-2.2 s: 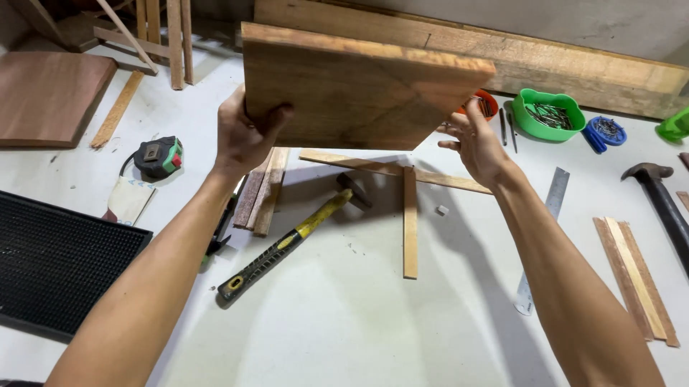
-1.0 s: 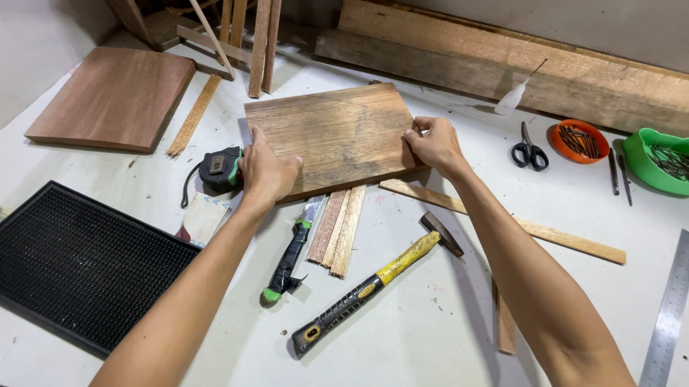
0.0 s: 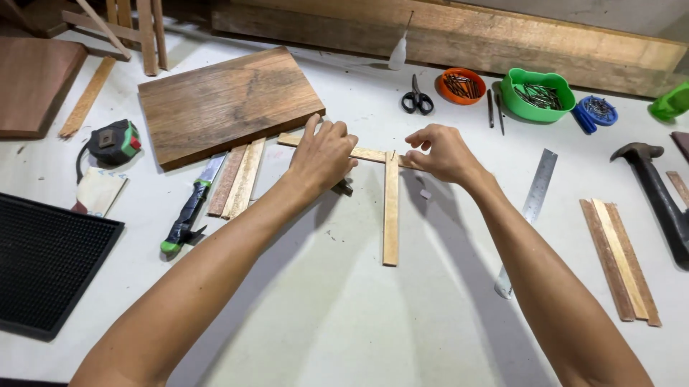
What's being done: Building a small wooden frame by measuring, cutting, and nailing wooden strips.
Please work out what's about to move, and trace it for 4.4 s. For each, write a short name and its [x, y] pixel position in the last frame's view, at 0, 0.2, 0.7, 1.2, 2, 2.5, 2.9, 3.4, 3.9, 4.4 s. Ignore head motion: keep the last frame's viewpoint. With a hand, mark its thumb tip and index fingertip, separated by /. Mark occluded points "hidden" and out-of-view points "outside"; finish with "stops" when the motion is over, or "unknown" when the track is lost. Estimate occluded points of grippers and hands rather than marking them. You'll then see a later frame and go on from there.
T-shaped wooden strip assembly: [392, 162] [392, 162] [412, 155] [579, 197] [647, 250] [633, 255] stops
small white cap: [425, 195] [425, 195] [425, 195] [425, 195] [425, 195] [425, 195] [435, 194] [448, 194] [577, 211] [588, 210]
left hand: [355, 165]/[348, 149] [363, 159]/[360, 151] [390, 150]/[386, 150] [551, 186]/[539, 189] [627, 236]/[613, 234] [562, 230]/[563, 218] [447, 206]/[453, 193] [459, 204]/[454, 196] [593, 219]/[588, 216] [604, 209]/[603, 205]
right hand: [410, 155]/[409, 141] [401, 163]/[405, 146] [410, 150]/[411, 146] [585, 192]/[588, 188] [655, 248]/[655, 245] [598, 231]/[602, 226] [466, 214]/[469, 207] [459, 206]/[464, 203] [601, 226]/[609, 226] [613, 215]/[615, 213]

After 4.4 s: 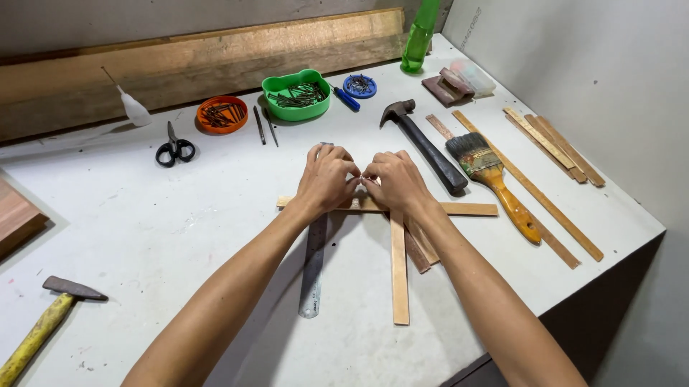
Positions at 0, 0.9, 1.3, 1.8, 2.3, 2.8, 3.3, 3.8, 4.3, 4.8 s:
thick brown wooden board: [15, 218] [15, 218] [15, 218] [15, 218] [15, 218] outside outside [143, 182] [144, 196] [147, 225]
left hand: [357, 180]/[356, 176] [264, 219]/[262, 202] [95, 288]/[75, 257] outside outside outside outside [48, 213]/[17, 194] [60, 223]/[30, 207] [67, 258]/[35, 240]
right hand: [365, 182]/[367, 180] [298, 212]/[289, 186] [129, 264]/[106, 238] outside outside outside outside [132, 187]/[171, 162] [135, 202]/[177, 174] [147, 231]/[187, 204]

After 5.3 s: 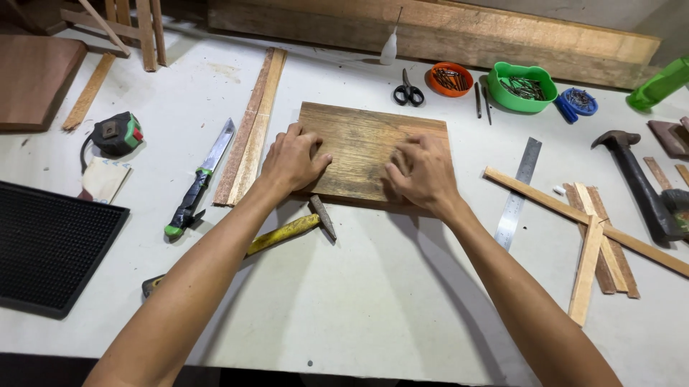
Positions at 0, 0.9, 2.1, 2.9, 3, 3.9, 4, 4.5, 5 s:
T-shaped wooden strip assembly: [596, 226] [596, 226] [610, 212] [415, 131] [392, 129] [370, 132] stops
left hand: [330, 159]/[319, 145] [501, 201]/[489, 192] [596, 207]/[605, 205] [393, 136]/[404, 126] [372, 135]/[382, 125] [377, 152]/[370, 118] [378, 153]/[368, 121] [376, 156]/[364, 126] [376, 156]/[368, 121]
right hand: [390, 169]/[399, 152] [531, 200]/[533, 193] [625, 207]/[626, 205] [417, 128]/[425, 128] [393, 125]/[399, 123] [378, 131]/[377, 122] [379, 131]/[376, 122] [378, 134]/[377, 125] [373, 136]/[374, 123]

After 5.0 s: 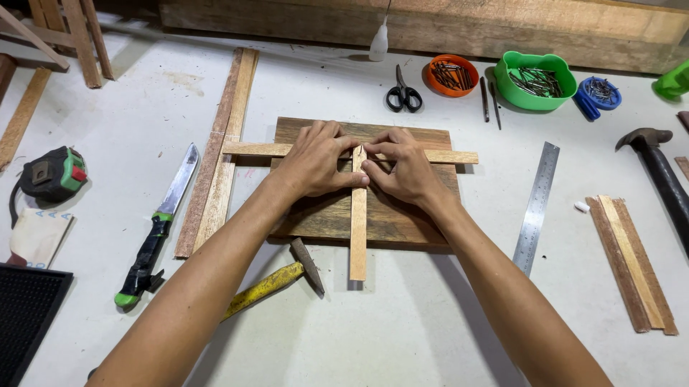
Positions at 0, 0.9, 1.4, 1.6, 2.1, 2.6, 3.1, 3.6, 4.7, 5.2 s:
yellow and black handled hammer: [231, 309] [231, 309] [231, 309] [231, 309] [231, 288] [237, 233] [302, 165] [276, 153] [298, 163] [302, 169]
left hand: [369, 190]/[358, 145] [368, 182]/[354, 148] [323, 193]/[316, 171] [287, 228]/[279, 204] [247, 324]/[230, 302] [261, 259]/[242, 240] [325, 179]/[323, 162] [298, 157]/[292, 147] [314, 157]/[325, 125] [317, 165]/[336, 129]
right hand: [365, 165]/[365, 149] [365, 166]/[367, 147] [357, 186]/[351, 163] [315, 229]/[308, 213] [285, 291]/[273, 274] [304, 242]/[302, 220] [374, 168]/[369, 144] [363, 173]/[367, 143] [355, 170]/[366, 143] [354, 170]/[370, 144]

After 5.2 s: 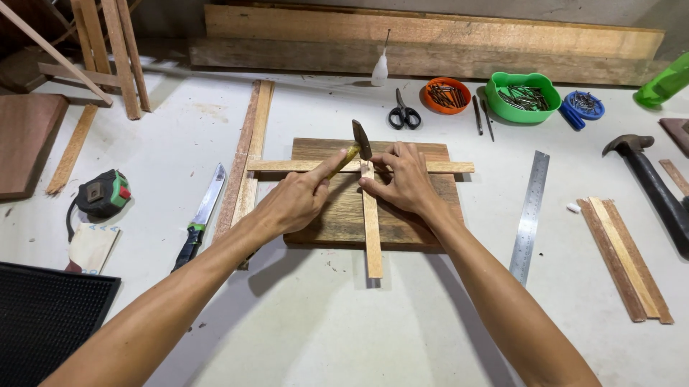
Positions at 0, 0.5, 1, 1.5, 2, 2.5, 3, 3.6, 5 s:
yellow and black handled hammer: [312, 188] [310, 183] [306, 182] [312, 171] [312, 177] [312, 182] [311, 197] [313, 201] [256, 225]
left hand: [326, 182]/[341, 149] [329, 184]/[333, 171] [325, 169]/[334, 124] [336, 158]/[339, 106] [334, 167]/[344, 119] [334, 175]/[345, 130] [329, 195]/[338, 152] [329, 198]/[342, 156] [287, 205]/[288, 188]
right hand: [360, 187]/[374, 162] [361, 191]/[376, 169] [360, 190]/[374, 168] [360, 192]/[374, 167] [361, 190]/[372, 165] [360, 188]/[371, 163] [359, 188]/[371, 164] [359, 189]/[374, 169] [333, 180]/[333, 150]

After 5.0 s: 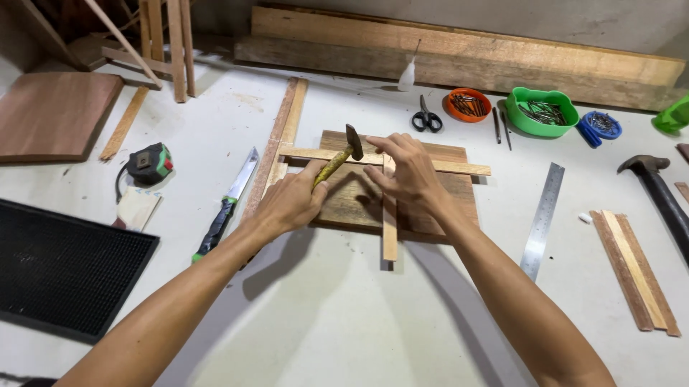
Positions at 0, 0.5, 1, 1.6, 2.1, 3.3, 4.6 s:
T-shaped wooden strip assembly: [389, 163] [389, 163] [389, 163] [389, 163] [392, 166] [395, 161] [328, 168]
yellow and black handled hammer: [307, 190] [222, 253] [230, 257] [254, 223] stops
left hand: [324, 185]/[325, 172] [250, 235]/[241, 221] [256, 247]/[239, 238] [336, 196]/[320, 182] [380, 170]/[374, 154] [384, 163]/[379, 158] [330, 182]/[319, 172]
right hand: [366, 169]/[369, 142] [275, 206]/[277, 188] [285, 207]/[276, 192] [389, 172]/[385, 155] [406, 173]/[407, 160] [400, 166]/[402, 159] [362, 181]/[359, 167]

